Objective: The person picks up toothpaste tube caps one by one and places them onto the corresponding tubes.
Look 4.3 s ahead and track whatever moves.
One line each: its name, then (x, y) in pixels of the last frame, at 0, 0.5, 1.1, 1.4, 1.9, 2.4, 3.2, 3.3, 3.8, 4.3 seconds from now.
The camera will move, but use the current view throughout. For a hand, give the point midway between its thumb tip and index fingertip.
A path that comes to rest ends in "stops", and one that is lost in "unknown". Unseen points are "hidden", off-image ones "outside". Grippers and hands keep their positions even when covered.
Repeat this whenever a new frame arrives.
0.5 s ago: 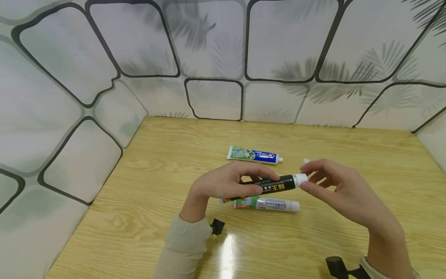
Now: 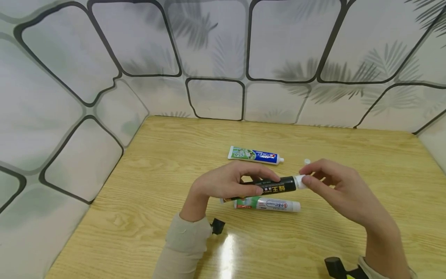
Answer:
right hand: (301, 179) (301, 186) (300, 179) (299, 184) (298, 180) (296, 184) (295, 180) (295, 179) (294, 186) (294, 186)

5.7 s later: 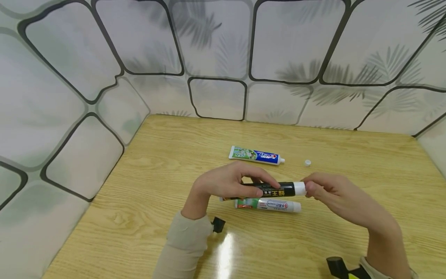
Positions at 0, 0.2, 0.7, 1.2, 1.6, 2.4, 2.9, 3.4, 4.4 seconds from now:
black toothpaste tube: (266, 191) (266, 191) (266, 190) (266, 189) (267, 186) (266, 185) (274, 180) (277, 179) (279, 167)
wide white toothpaste cap: (300, 188) (301, 188) (300, 187) (300, 185) (299, 181) (295, 180) (308, 177) hidden hidden
left hand: (270, 190) (270, 190) (270, 190) (270, 190) (271, 187) (270, 181) (263, 179) (259, 175) (249, 167)
right hand: (301, 188) (299, 189) (297, 189) (296, 186) (294, 178) (291, 164) (313, 162) (305, 162) (317, 158)

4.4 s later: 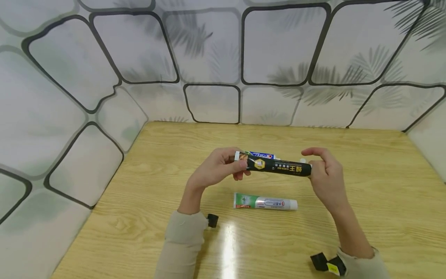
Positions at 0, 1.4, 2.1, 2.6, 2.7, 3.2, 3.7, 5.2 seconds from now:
black toothpaste tube: (274, 165) (267, 171) (261, 178) (268, 177) stops
small white toothpaste cap: (303, 160) (303, 160) (303, 160) (303, 160) (303, 160) (303, 160) (303, 161) (311, 147)
left hand: (245, 166) (246, 166) (243, 170) (232, 169) (230, 169) (241, 151) (257, 155) (258, 138)
right hand: (310, 155) (290, 177) (288, 183) (303, 175) (304, 174) (304, 161) (301, 161) (302, 148)

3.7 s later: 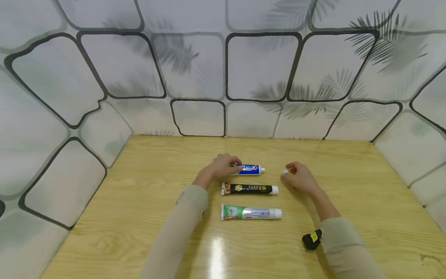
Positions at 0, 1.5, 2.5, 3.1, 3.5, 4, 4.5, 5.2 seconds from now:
blue and green toothpaste tube: (242, 169) (241, 162) (246, 175) (247, 179) stops
small white toothpaste cap: (285, 171) (289, 158) (288, 165) (283, 171) stops
left hand: (242, 166) (243, 150) (248, 176) (249, 182) stops
right hand: (283, 171) (284, 158) (285, 166) (284, 172) stops

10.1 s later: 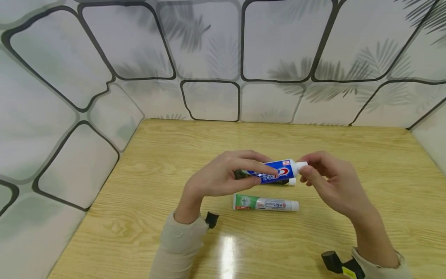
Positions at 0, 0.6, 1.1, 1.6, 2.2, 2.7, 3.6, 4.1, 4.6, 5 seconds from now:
blue and green toothpaste tube: (263, 173) (263, 172) (264, 174) (264, 174) (265, 173) (265, 175) (274, 155) (282, 153) (271, 144) (267, 144)
small white toothpaste cap: (302, 166) (301, 166) (301, 168) (299, 168) (298, 169) (298, 172) (318, 164) (314, 157) (311, 150) (305, 150)
left hand: (268, 178) (266, 178) (266, 179) (268, 179) (269, 177) (271, 179) (247, 152) (259, 152) (247, 139) (242, 138)
right hand: (299, 167) (298, 168) (299, 166) (298, 167) (298, 155) (296, 153) (326, 147) (320, 144) (307, 147) (302, 146)

